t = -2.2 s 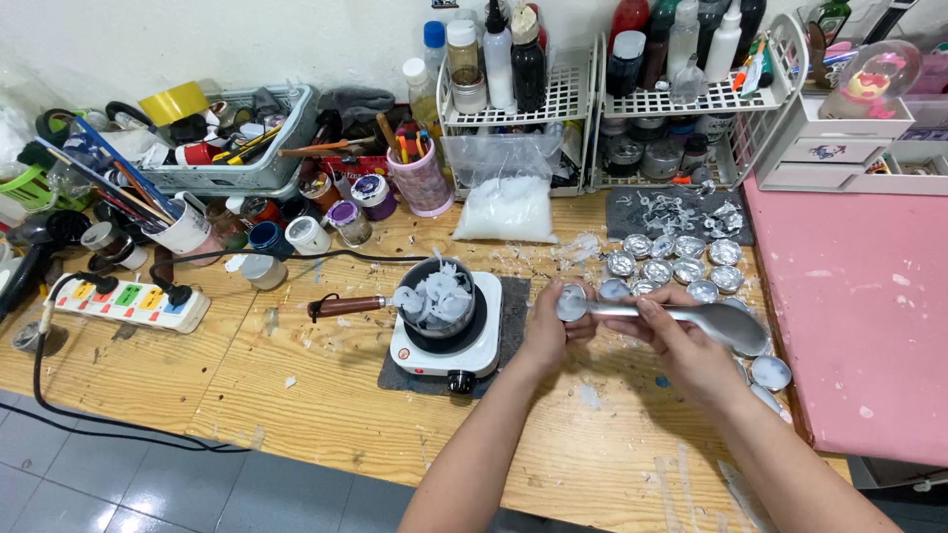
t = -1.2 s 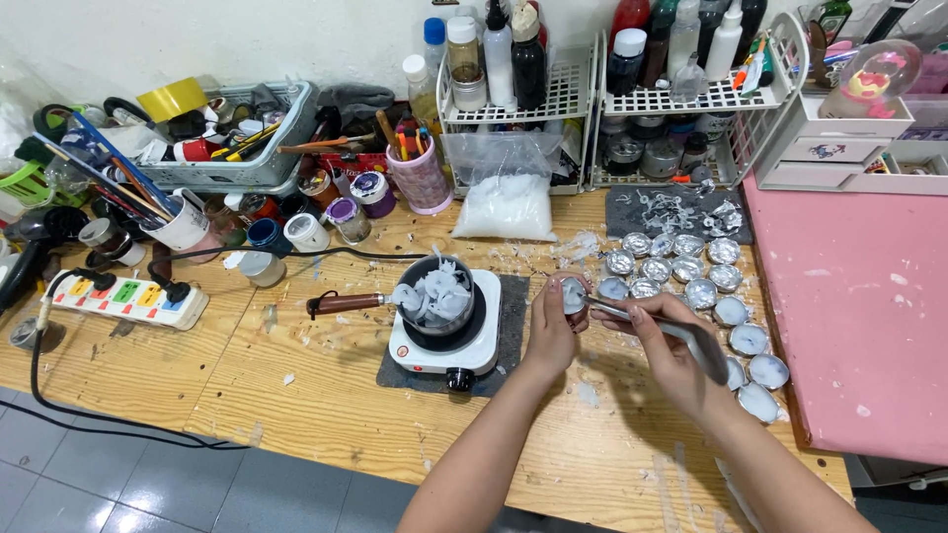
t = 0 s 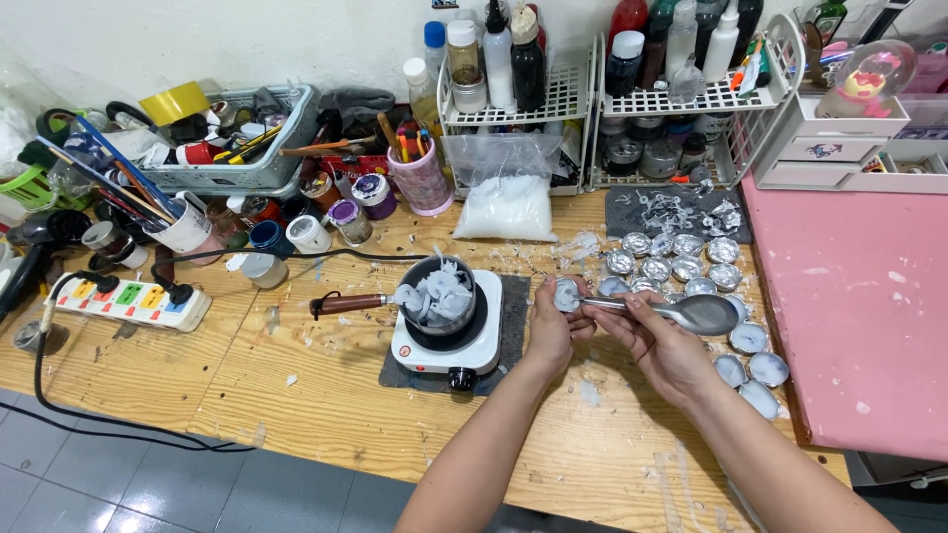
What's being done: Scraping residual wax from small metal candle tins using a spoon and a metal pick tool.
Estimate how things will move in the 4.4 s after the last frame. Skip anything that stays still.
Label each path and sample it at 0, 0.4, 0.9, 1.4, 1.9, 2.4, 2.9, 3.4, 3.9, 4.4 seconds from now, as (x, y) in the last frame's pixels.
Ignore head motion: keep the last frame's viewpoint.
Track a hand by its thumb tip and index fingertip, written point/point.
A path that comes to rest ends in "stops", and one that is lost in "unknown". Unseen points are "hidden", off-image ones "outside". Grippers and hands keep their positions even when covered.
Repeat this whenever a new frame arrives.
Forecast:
metal spoon: (664, 309) (662, 309) (659, 300) (671, 315) (670, 309) (691, 296) (688, 309) (696, 301) (591, 281) (551, 262)
small metal candle tin: (566, 296) (565, 295) (566, 292) (579, 295) (576, 299) (582, 298) (586, 297) (588, 296) (462, 279) (430, 258)
left hand: (546, 278)/(579, 291) (544, 277)/(578, 293) (547, 277)/(582, 291) (562, 278)/(596, 289) (556, 280)/(590, 293) (561, 279)/(600, 296) (568, 274)/(602, 294) (572, 272)/(608, 303) (468, 263)/(473, 252) (449, 261)/(428, 240)
right hand: (638, 297)/(621, 297) (636, 296)/(617, 297) (638, 292)/(612, 293) (645, 302)/(635, 306) (645, 297)/(618, 302) (671, 285)/(657, 296) (662, 291)/(648, 294) (685, 278)/(661, 288) (560, 275)/(548, 271) (521, 260)/(511, 259)

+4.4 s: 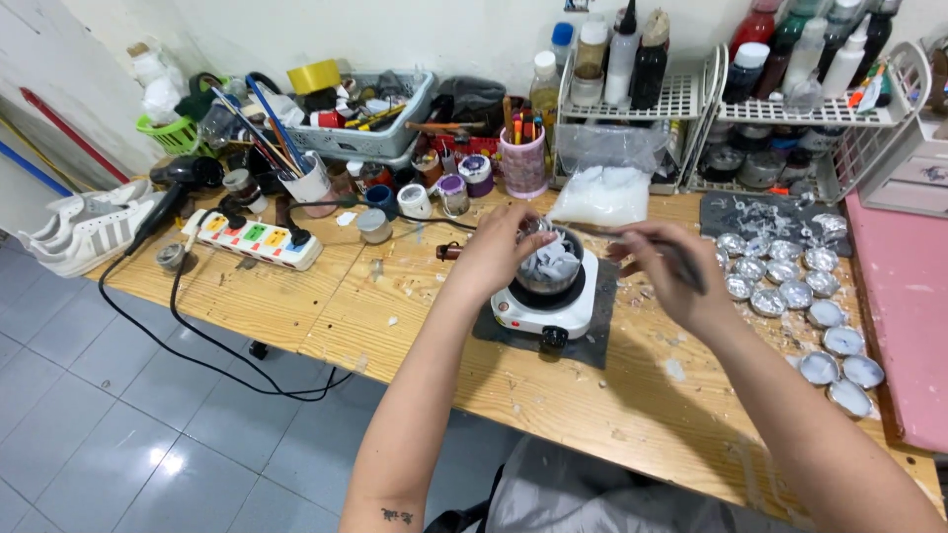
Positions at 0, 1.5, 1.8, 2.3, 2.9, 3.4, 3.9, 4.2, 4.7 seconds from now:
metal spoon: (655, 246) (726, 240) (735, 330) (721, 329) (707, 324) (791, 301) (615, 256) (684, 230) (773, 324)
small metal candle tin: (533, 232) (599, 269) (694, 288) (697, 293) (684, 289) (687, 294) (676, 291) (670, 289) (677, 284)
left hand: (554, 237)/(532, 218) (578, 258)/(608, 247) (671, 268)/(701, 295) (684, 270)/(702, 282) (671, 277)/(690, 288) (667, 279)/(696, 285) (656, 293)/(658, 285) (647, 283)/(675, 278) (655, 275)/(685, 265)
right hand: (626, 241)/(614, 241) (704, 240)/(698, 236) (709, 311)/(703, 268) (709, 295)/(708, 270) (694, 307)/(702, 271) (745, 273)/(747, 277) (586, 256)/(582, 241) (661, 234)/(645, 220) (764, 299)/(735, 295)

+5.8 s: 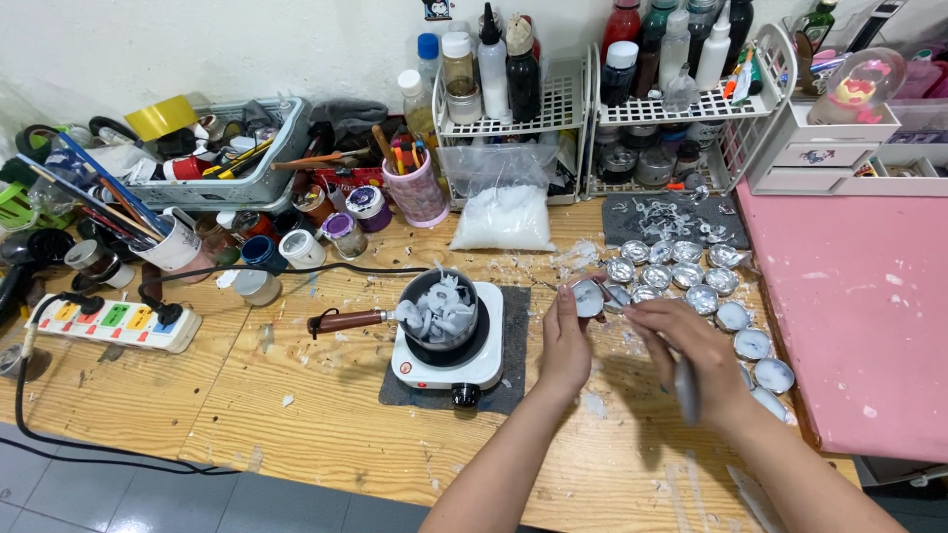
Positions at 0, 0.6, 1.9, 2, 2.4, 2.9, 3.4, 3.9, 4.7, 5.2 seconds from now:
metal spoon: (667, 349) (690, 353) (680, 342) (675, 346) (645, 370) (659, 353) (654, 356) (652, 348) (671, 310) (677, 319)
small metal candle tin: (588, 299) (588, 302) (592, 308) (592, 308) (590, 303) (583, 298) (585, 293) (585, 296) (576, 314) (580, 312)
left hand: (562, 286)/(604, 280) (566, 288)/(605, 285) (569, 287)/(612, 303) (570, 290)/(611, 302) (570, 293)/(601, 293) (557, 285)/(599, 283) (571, 289)/(583, 274) (565, 286)/(595, 277) (552, 287)/(590, 304) (554, 288)/(592, 304)
right hand: (637, 331)/(628, 319) (654, 328)/(645, 317) (652, 334)/(639, 318) (649, 337)/(639, 321) (626, 350)/(619, 337) (633, 336)/(627, 322) (625, 340)/(616, 317) (625, 335)/(615, 315) (640, 306)/(633, 310) (637, 316)/(631, 324)

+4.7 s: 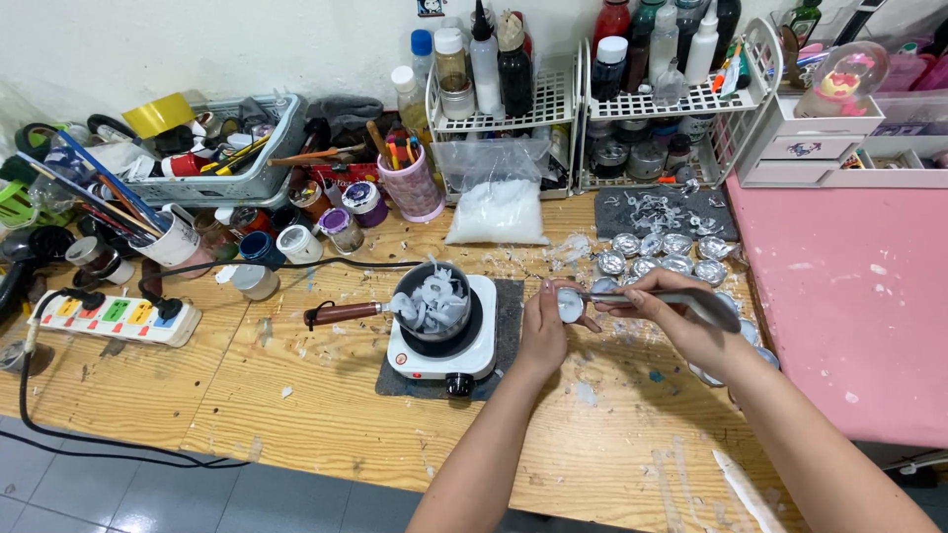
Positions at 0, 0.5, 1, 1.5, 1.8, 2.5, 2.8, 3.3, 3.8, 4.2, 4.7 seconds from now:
metal spoon: (662, 299) (668, 309) (621, 376) (657, 329) (652, 340) (668, 315) (676, 301) (685, 302) (659, 318) (609, 362) (603, 364)
small metal candle tin: (569, 305) (573, 303) (577, 302) (581, 280) (586, 279) (584, 282) (583, 284) (582, 282) (584, 279) (555, 277) (556, 277)
left hand: (544, 279)/(583, 295) (547, 279)/(585, 296) (557, 279)/(588, 297) (568, 272)/(587, 253) (576, 279)/(586, 255) (571, 280)/(589, 259) (569, 280)/(590, 262) (565, 272)/(590, 256) (570, 275)/(582, 257) (541, 272)/(550, 262) (536, 273)/(553, 267)
right hand: (631, 296)/(625, 300) (629, 306)/(622, 314) (611, 352)/(594, 330) (638, 319)/(634, 306) (633, 321)/(630, 306) (637, 303)/(634, 303) (649, 287)/(640, 293) (659, 289)/(653, 295) (632, 304)/(628, 296) (619, 373)/(619, 357) (613, 367)/(615, 354)

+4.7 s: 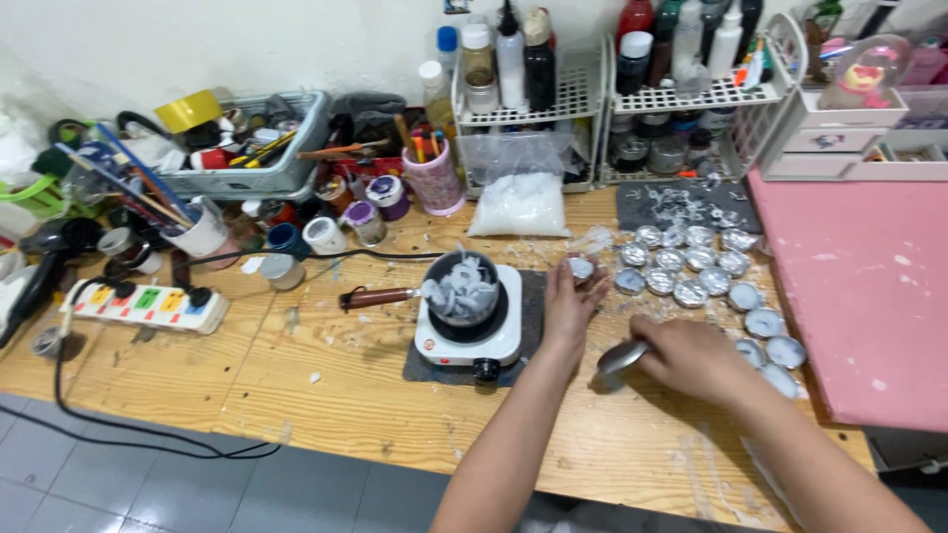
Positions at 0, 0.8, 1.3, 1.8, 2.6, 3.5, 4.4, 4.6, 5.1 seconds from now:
metal spoon: (628, 352) (699, 251) (685, 303) (689, 321) (682, 308) (684, 312) (697, 306) (685, 323) (704, 301)
small metal candle tin: (581, 268) (602, 265) (612, 268) (613, 269) (599, 285) (594, 284) (597, 283) stops
left hand: (561, 263)/(577, 258) (583, 262)/(597, 246) (604, 267)/(610, 246) (610, 268)/(612, 245) (580, 271)/(613, 278) (575, 269)/(616, 282) (579, 266)/(619, 281) stops
right hand: (637, 356)/(639, 343) (699, 217)/(660, 237) (661, 294)/(649, 278) (660, 302)/(656, 288) (656, 296)/(648, 292) (663, 302)/(650, 294) (672, 295)/(658, 297) (664, 309)/(656, 301) (686, 289)/(669, 292)

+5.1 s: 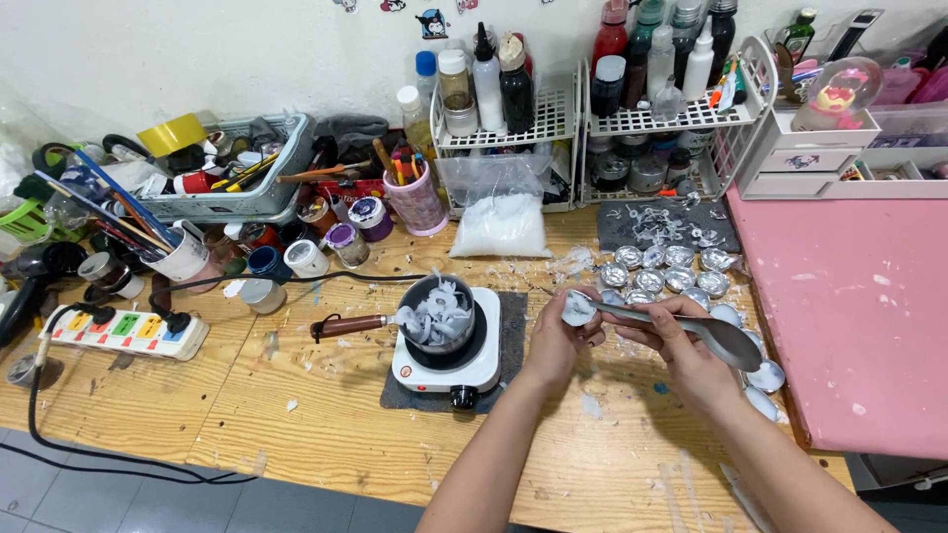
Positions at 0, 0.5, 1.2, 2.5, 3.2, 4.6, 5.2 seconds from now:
metal spoon: (675, 323) (674, 327) (677, 329) (697, 314) (643, 321) (533, 302) (538, 262)
small metal candle tin: (578, 308) (574, 309) (575, 316) (613, 301) (619, 320) hidden (583, 307)
pale wax disc: hidden (572, 307) (574, 316) (614, 300) hidden (497, 299) hidden
left hand: (556, 292)/(598, 302) (562, 289)/(597, 301) (572, 294)/(594, 311) (610, 313)/(613, 279) (628, 329)/(627, 300) (595, 309)/(609, 308) (583, 303)/(590, 287)
right hand: (658, 310)/(642, 314) (657, 316)/(644, 317) (653, 319)/(640, 320) (676, 309)/(660, 318) (626, 336)/(617, 329) (536, 313)/(508, 290) (526, 288)/(515, 274)

